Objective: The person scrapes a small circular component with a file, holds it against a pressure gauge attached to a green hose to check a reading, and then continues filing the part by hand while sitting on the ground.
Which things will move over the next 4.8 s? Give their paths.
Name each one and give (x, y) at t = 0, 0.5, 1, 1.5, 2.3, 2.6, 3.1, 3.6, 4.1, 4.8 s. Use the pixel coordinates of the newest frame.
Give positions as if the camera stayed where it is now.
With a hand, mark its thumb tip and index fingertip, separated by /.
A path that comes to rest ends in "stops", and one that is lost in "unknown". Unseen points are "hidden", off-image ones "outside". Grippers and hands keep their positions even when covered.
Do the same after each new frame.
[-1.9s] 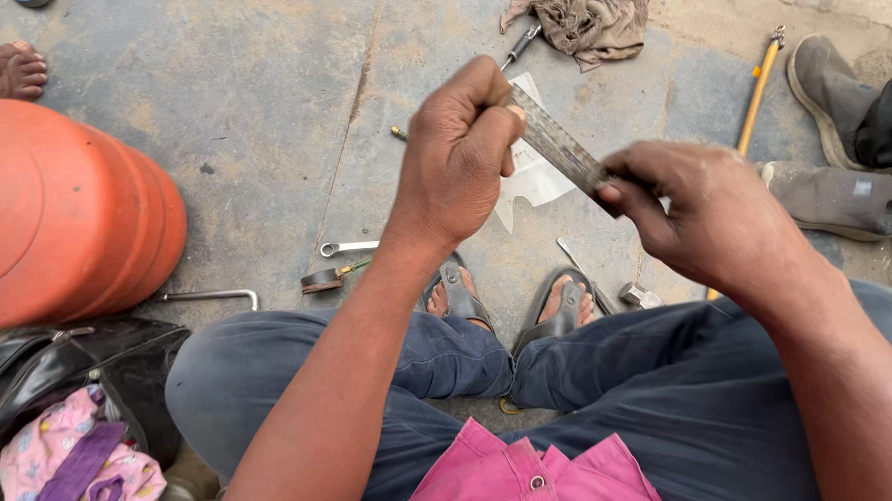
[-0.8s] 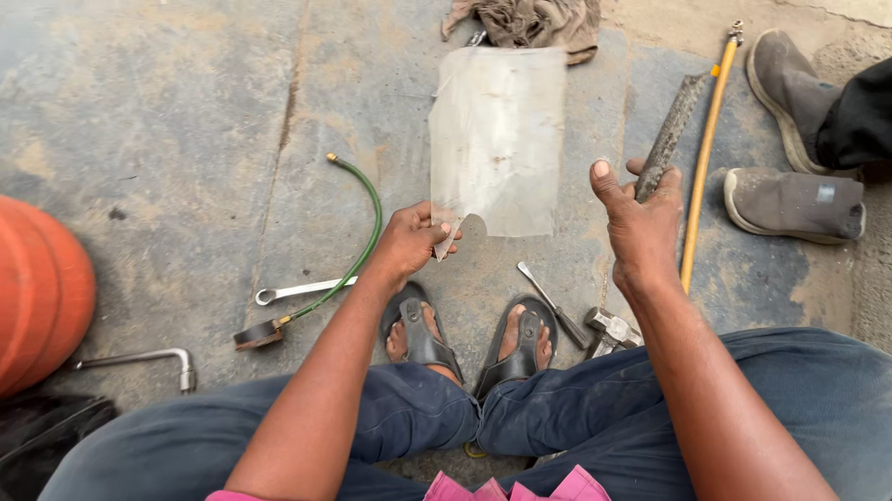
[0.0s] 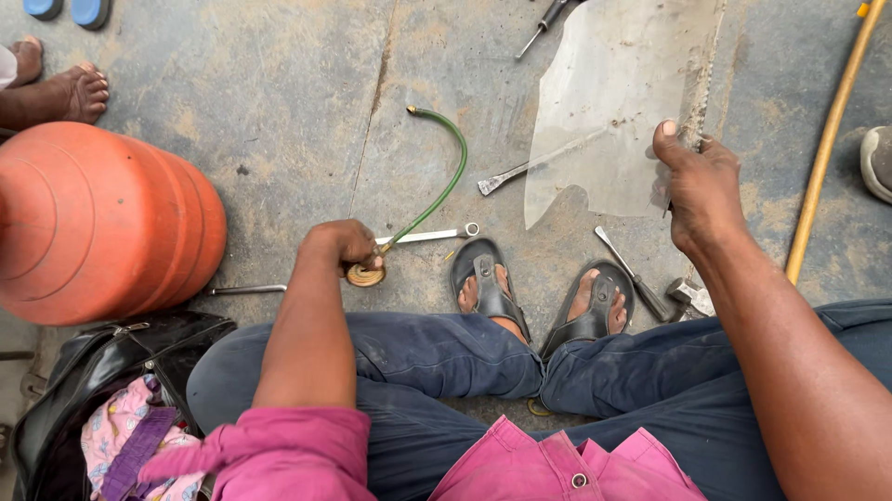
flat serrated metal file blade: (697, 118) (637, 133) (614, 143) (610, 142) (613, 138) (648, 118) (673, 116) (663, 129) (637, 131) (623, 132)
translucent plastic sheet: (622, 104) (563, 124) (528, 142) (519, 141) (501, 157) (523, 127) (541, 96) (552, 74) (535, 51) (507, 98)
pressure gauge with green hose: (365, 271) (528, 232) (510, 228) (521, 250) (481, 220) (419, 186) (409, 192) (468, 235) (530, 218) (504, 206)
left hand: (380, 265)/(371, 259) (504, 212)/(508, 192) (504, 219)/(483, 196) (515, 227)/(503, 196) (502, 210)/(468, 193) (460, 186)/(424, 157) (429, 189)/(407, 167) (528, 228)/(478, 190) (548, 226)/(509, 202) (532, 201)/(502, 167)
right hand: (665, 125)/(663, 135) (622, 144)/(616, 177) (609, 153)/(594, 191) (628, 139)/(592, 191) (602, 171)/(594, 189) (623, 154)/(616, 171) (647, 145)/(633, 165) (624, 152)/(609, 159) (604, 159)/(588, 166) (603, 151)/(607, 187)

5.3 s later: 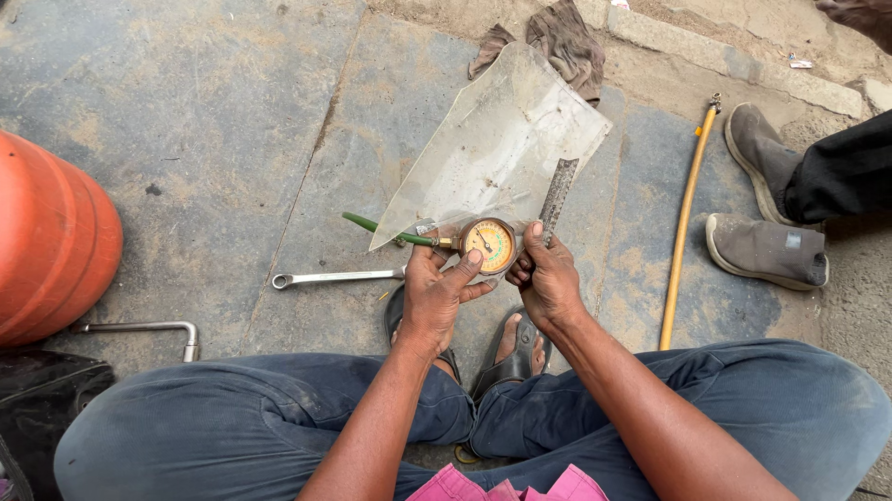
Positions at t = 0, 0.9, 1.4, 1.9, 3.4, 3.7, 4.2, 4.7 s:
flat serrated metal file blade: (553, 206) (557, 208) (529, 254) (507, 257) (460, 214) (455, 213) (450, 211) (461, 216)
translucent plastic sheet: (499, 150) (501, 156) (506, 218) (498, 246) (481, 234) (484, 239) (478, 237) (484, 242)
pressure gauge with green hose: (488, 245) (481, 243) (461, 251) (454, 249) (431, 238) stops
left hand: (477, 252)/(457, 230) (469, 251)/(457, 235) (454, 250)/(443, 229) (446, 243)/(439, 225) (432, 215)/(428, 215) (436, 214)/(427, 209) (440, 213)/(428, 211) (439, 215)/(435, 217)
right hand: (537, 221)/(531, 244) (536, 221)/(532, 245) (530, 261)/(506, 286) (514, 272)/(524, 273) (476, 231)/(461, 207) (472, 229)/(459, 208) (476, 237)/(459, 211) (483, 239)/(469, 214)

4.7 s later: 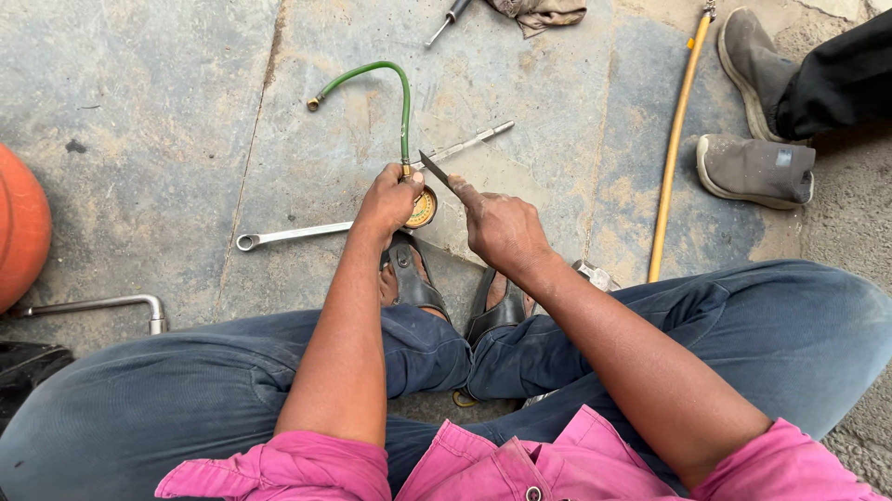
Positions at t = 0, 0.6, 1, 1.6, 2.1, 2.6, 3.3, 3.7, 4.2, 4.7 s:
flat serrated metal file blade: (446, 180) (436, 170) (421, 155) (419, 155) (459, 153) (480, 155) stops
translucent plastic sheet: (474, 209) (481, 184) (489, 188) (469, 189) (468, 205) (468, 215) stops
pressure gauge with green hose: (417, 206) (420, 202) (424, 209) (423, 205) (445, 196) (446, 172) (341, 184) (419, 186) (376, 120) (405, 164)
left hand: (420, 176)/(415, 178) (421, 172)/(411, 170) (425, 182)/(416, 175) (425, 179)/(418, 174) (454, 177)/(441, 168) (459, 140)/(449, 149) (351, 149)/(339, 146) (422, 147)/(413, 146) (362, 80)/(354, 80) (384, 127)/(370, 114)
right hand: (473, 207)/(456, 176) (465, 207)/(441, 168) (455, 204)/(434, 163) (460, 193)/(433, 150) (482, 188)/(468, 148) (503, 189)/(492, 154) (502, 189)/(492, 151) (495, 191)/(483, 157) (500, 183)/(489, 148) (497, 183)/(484, 148)

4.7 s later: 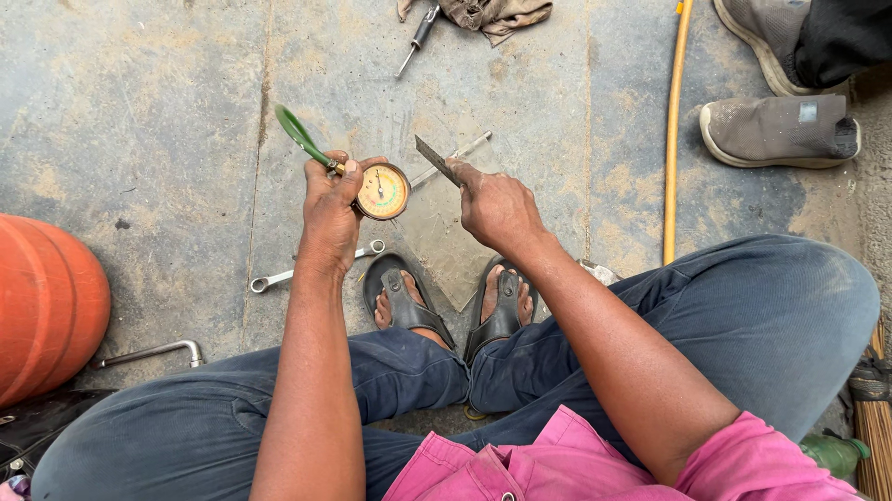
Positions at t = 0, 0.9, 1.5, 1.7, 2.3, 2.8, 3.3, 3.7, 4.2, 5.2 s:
flat serrated metal file blade: (445, 168) (444, 159) (443, 103) (554, 105) (529, 171) (513, 203) (506, 209) stops
translucent plastic sheet: (449, 230) (449, 230) (449, 230) (449, 230) (465, 156) (448, 133) (450, 118) (445, 122) stops
pressure gauge with green hose: (381, 191) (393, 241) (390, 240) (387, 240) (343, 213) (376, 238) (406, 217) (406, 200) (412, 207) (418, 211)
left hand: (352, 164)/(342, 155) (393, 205)/(365, 204) (391, 211)/(367, 204) (389, 209)/(364, 203) (328, 181)/(297, 182) (357, 239)/(316, 215) (390, 230)/(359, 207) (391, 216)/(407, 210) (390, 214)/(403, 211) (379, 217)/(403, 213)
right hand: (468, 190)/(452, 161) (462, 196)/(457, 153) (467, 145)/(470, 133) (557, 122)/(564, 122) (519, 168)/(516, 169) (506, 170)/(502, 173) (500, 174)/(495, 179) (498, 174)/(490, 177) (503, 175)/(499, 180) (501, 178)/(499, 180)

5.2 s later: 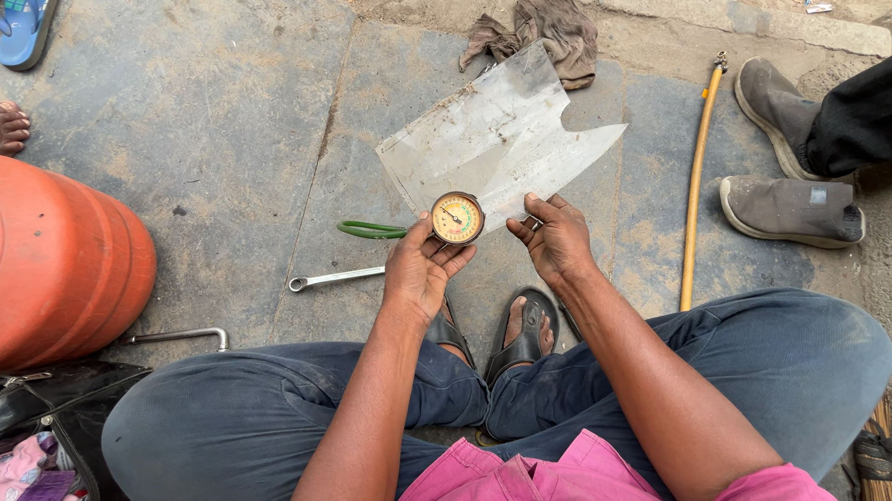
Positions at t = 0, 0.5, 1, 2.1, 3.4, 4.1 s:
flat serrated metal file blade: (534, 223) (535, 226) (535, 228) (455, 221) (457, 207) (472, 254)
translucent plastic sheet: (491, 143) (492, 147) (490, 154) (437, 131) (444, 140) (425, 125)
pressure gauge with green hose: (457, 217) (456, 219) (456, 222) (420, 215) (417, 213) (400, 203)
left hand: (424, 217)/(443, 219) (430, 215)/(444, 220) (433, 215)/(445, 222) (388, 207)/(404, 207) (403, 201)/(400, 205) (394, 191)/(387, 197)
right hand: (532, 196)/(529, 199) (531, 198)/(529, 203) (531, 198)/(524, 201) (479, 288)/(477, 223) (474, 263)/(476, 212) (489, 303)/(489, 251)

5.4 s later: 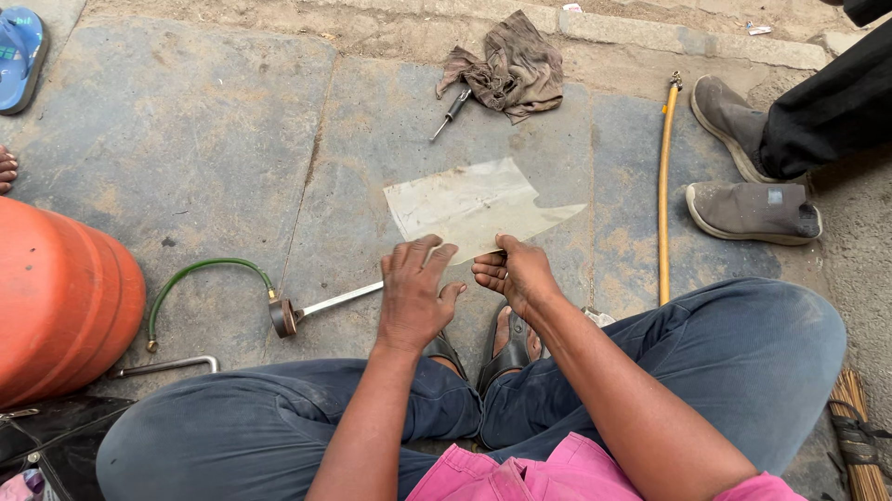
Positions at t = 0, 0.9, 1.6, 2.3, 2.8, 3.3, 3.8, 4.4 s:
flat serrated metal file blade: (491, 253) (477, 200) (464, 213) (449, 213) (434, 203) (430, 208) (452, 212) (425, 221)
translucent plastic sheet: (477, 209) (501, 228) (488, 224) (482, 219) (485, 216) (468, 210) (478, 250) (477, 219)
left hand: (457, 284)/(445, 248) (458, 219)/(453, 220) (451, 216)/(447, 211) (443, 219)/(445, 212) (452, 232)/(448, 223) (431, 226)/(431, 223) (453, 237)/(454, 221) (438, 238)/(435, 234)
right hand: (502, 234)/(490, 248) (493, 216)/(494, 210) (487, 234)/(471, 209) (476, 240)/(460, 211) (473, 236)/(447, 204) (467, 239)/(442, 208) (475, 234)/(460, 209) (454, 236)/(434, 218)

